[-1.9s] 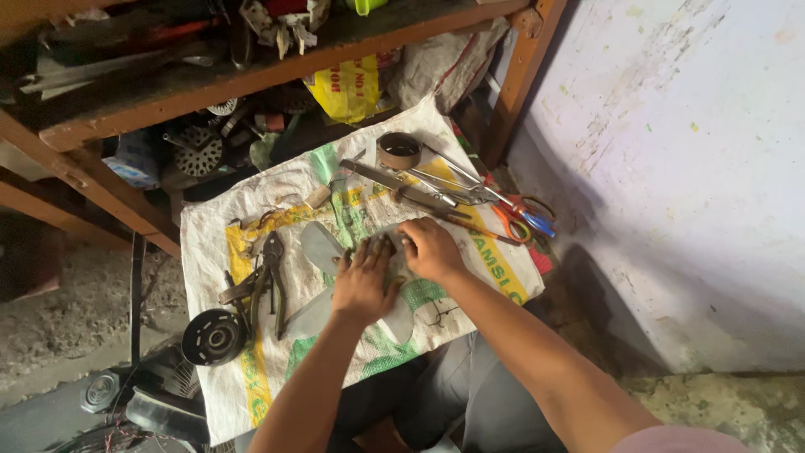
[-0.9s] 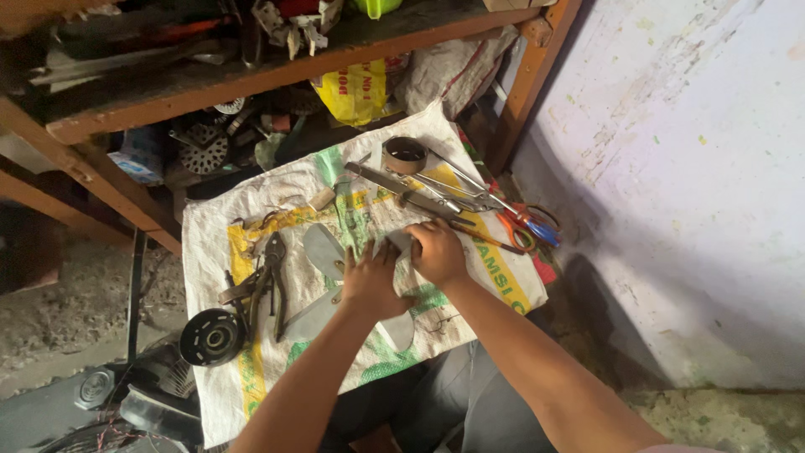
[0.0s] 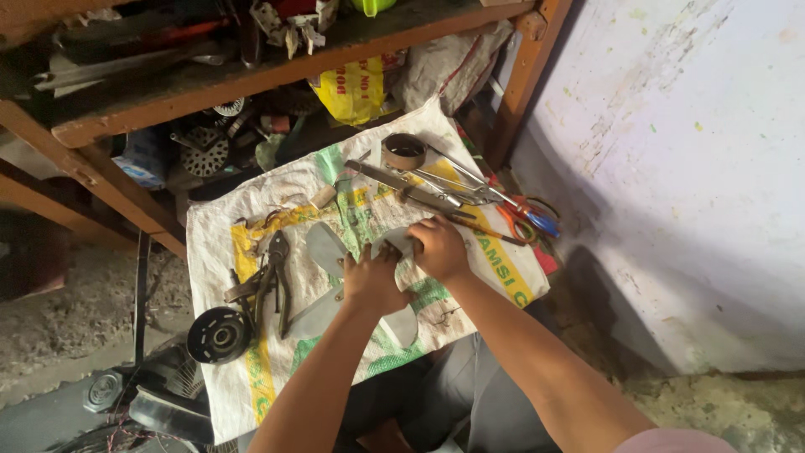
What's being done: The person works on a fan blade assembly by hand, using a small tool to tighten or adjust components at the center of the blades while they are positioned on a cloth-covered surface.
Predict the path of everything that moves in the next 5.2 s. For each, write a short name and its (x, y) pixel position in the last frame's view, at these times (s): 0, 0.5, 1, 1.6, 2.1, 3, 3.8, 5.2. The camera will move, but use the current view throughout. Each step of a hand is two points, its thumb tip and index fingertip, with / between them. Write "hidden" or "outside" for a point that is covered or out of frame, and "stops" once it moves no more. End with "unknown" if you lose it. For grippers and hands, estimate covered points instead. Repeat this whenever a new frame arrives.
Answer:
left hand: (413, 299)/(395, 247) (418, 276)/(390, 228) (410, 284)/(388, 237) (420, 296)/(388, 247) (411, 280)/(388, 232) (364, 257)/(369, 249) (359, 257)/(357, 251) (359, 259)/(359, 250)
right hand: (419, 242)/(410, 237) (419, 239)/(411, 234) (419, 244)/(412, 239) (417, 247)/(413, 242) (413, 255)/(397, 230) (399, 273)/(396, 264) (395, 263)/(394, 258) (388, 267)/(383, 260)

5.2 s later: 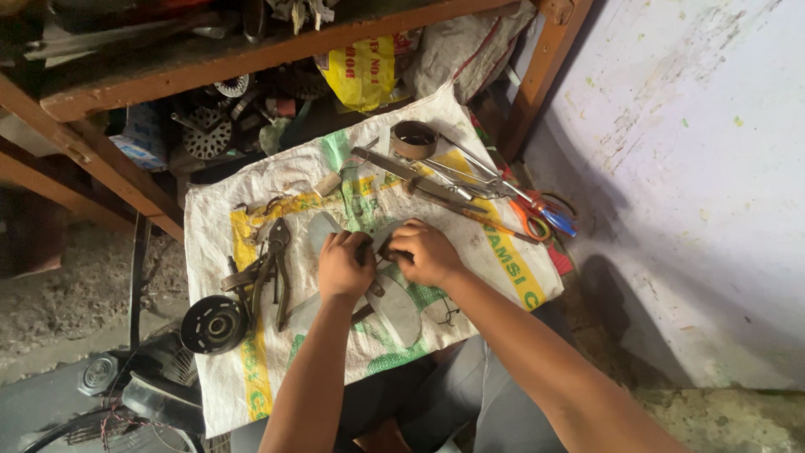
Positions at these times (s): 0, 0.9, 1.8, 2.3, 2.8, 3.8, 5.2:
right hand: (397, 258)/(393, 250) (397, 257)/(391, 250) (389, 258)/(388, 246) (397, 261)/(387, 246) (398, 260)/(388, 251) (401, 258)/(387, 249) (399, 249)/(397, 232)

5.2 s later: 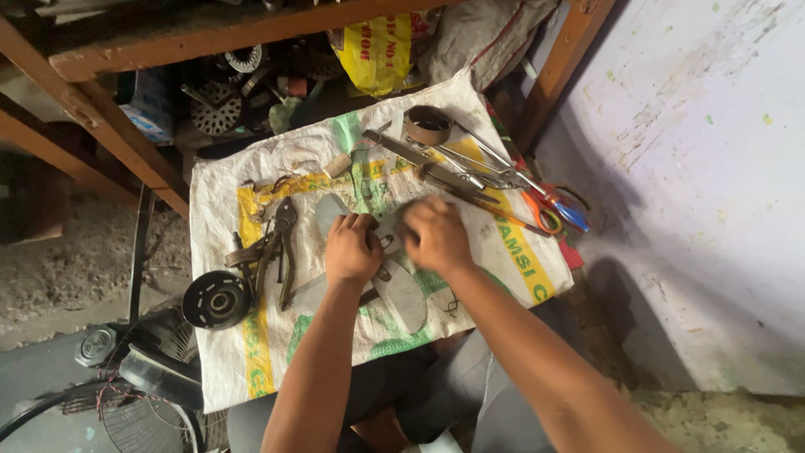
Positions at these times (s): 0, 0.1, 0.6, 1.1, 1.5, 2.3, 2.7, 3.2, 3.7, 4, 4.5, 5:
small wooden-handled hammer: (468, 198) (468, 198) (468, 198) (468, 198) (468, 198) (468, 198) (468, 198) (474, 194) (453, 208) (476, 184) (456, 185) (480, 175)
right hand: (409, 236)/(408, 219) (409, 237)/(408, 213) (396, 226)/(416, 185) (402, 241)/(403, 204) (409, 239)/(395, 206) (424, 221)/(412, 200) (434, 207)/(429, 183) (478, 202)/(473, 189) (438, 214)/(435, 211) (456, 192)/(457, 195) (435, 193)/(439, 198) (465, 189)/(463, 186)

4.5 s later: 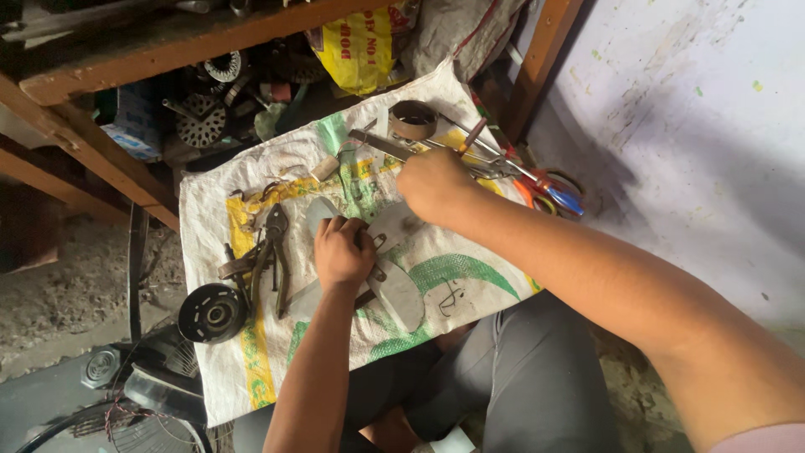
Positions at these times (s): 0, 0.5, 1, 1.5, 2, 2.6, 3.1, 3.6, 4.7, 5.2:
small wooden-handled hammer: (440, 181) (465, 170) (458, 174) (430, 209) (421, 206) (482, 151) (491, 165) (503, 169) stops
small dark metal tool: (435, 174) (435, 174) (435, 174) (435, 174) (435, 174) (435, 174) (435, 174) (422, 197) (418, 211) (407, 196)
left hand: (362, 232)/(363, 228) (362, 233)/(364, 227) (363, 233)/(364, 229) (358, 237)/(365, 228) (358, 237)/(363, 228) (360, 237)/(363, 230) (360, 235)/(364, 230) (363, 232)/(363, 229) (385, 237)/(366, 226) (366, 217)/(354, 216)
right hand: (421, 192)/(425, 196) (451, 185)/(449, 182) (440, 175)/(439, 174) (403, 228)/(396, 223) (396, 214)/(398, 219) (452, 167)/(450, 159) (455, 174)/(437, 156) (423, 197)/(419, 194) (420, 214)/(417, 209) (418, 215)/(409, 195)

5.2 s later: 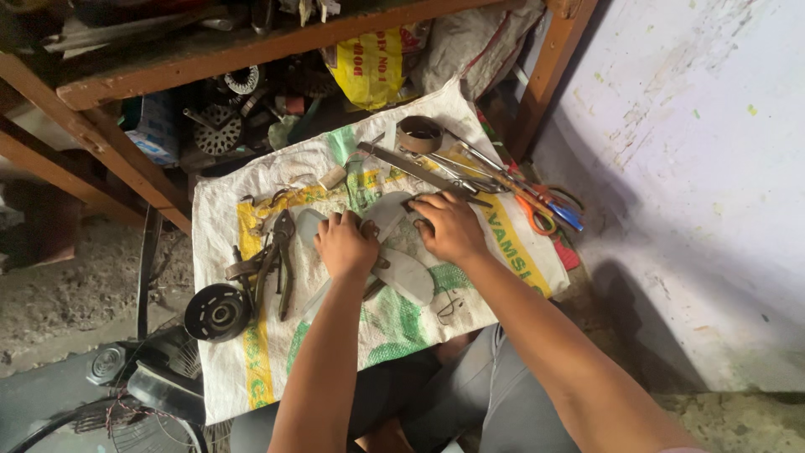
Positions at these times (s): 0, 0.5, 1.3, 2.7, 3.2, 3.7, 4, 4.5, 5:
small dark metal tool: (410, 206) (412, 214) (384, 210) (386, 229) stops
right hand: (420, 225)/(412, 205) (419, 221)/(414, 211) (406, 223)/(391, 214) (395, 238)/(390, 233) (396, 235)/(389, 222) (390, 233)/(389, 222) (386, 237)/(386, 227) stops

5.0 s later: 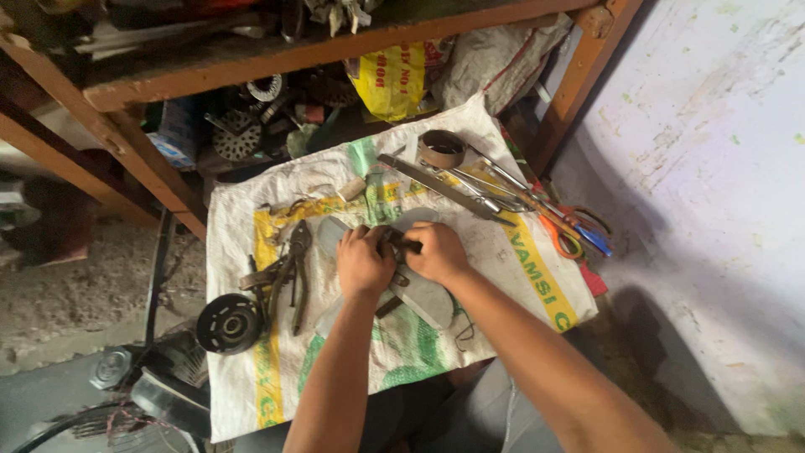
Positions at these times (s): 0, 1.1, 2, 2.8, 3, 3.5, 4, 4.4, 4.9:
grey four-blade fan assembly: (384, 269) (381, 267) (381, 263) (378, 265) (375, 257) (374, 250) (388, 248) stops
small dark metal tool: (401, 240) (402, 239) (429, 209) (470, 206) (473, 204) (473, 203) (467, 200) (453, 204) (413, 230)
left hand: (385, 241)/(386, 228) (381, 239)/(385, 225) (385, 243)/(385, 225) (397, 286)/(393, 236) (399, 277)/(392, 225) (404, 259)/(361, 226) (396, 243)/(387, 238) (409, 245)/(389, 242) (398, 249)/(387, 238)
right hand: (406, 250)/(404, 241) (416, 248)/(412, 233) (434, 214)/(437, 212) (463, 203)/(461, 205) (466, 201)/(463, 202) (465, 200)/(462, 201) (463, 199)/(465, 201) (449, 205)/(451, 204) (417, 236)/(415, 223)

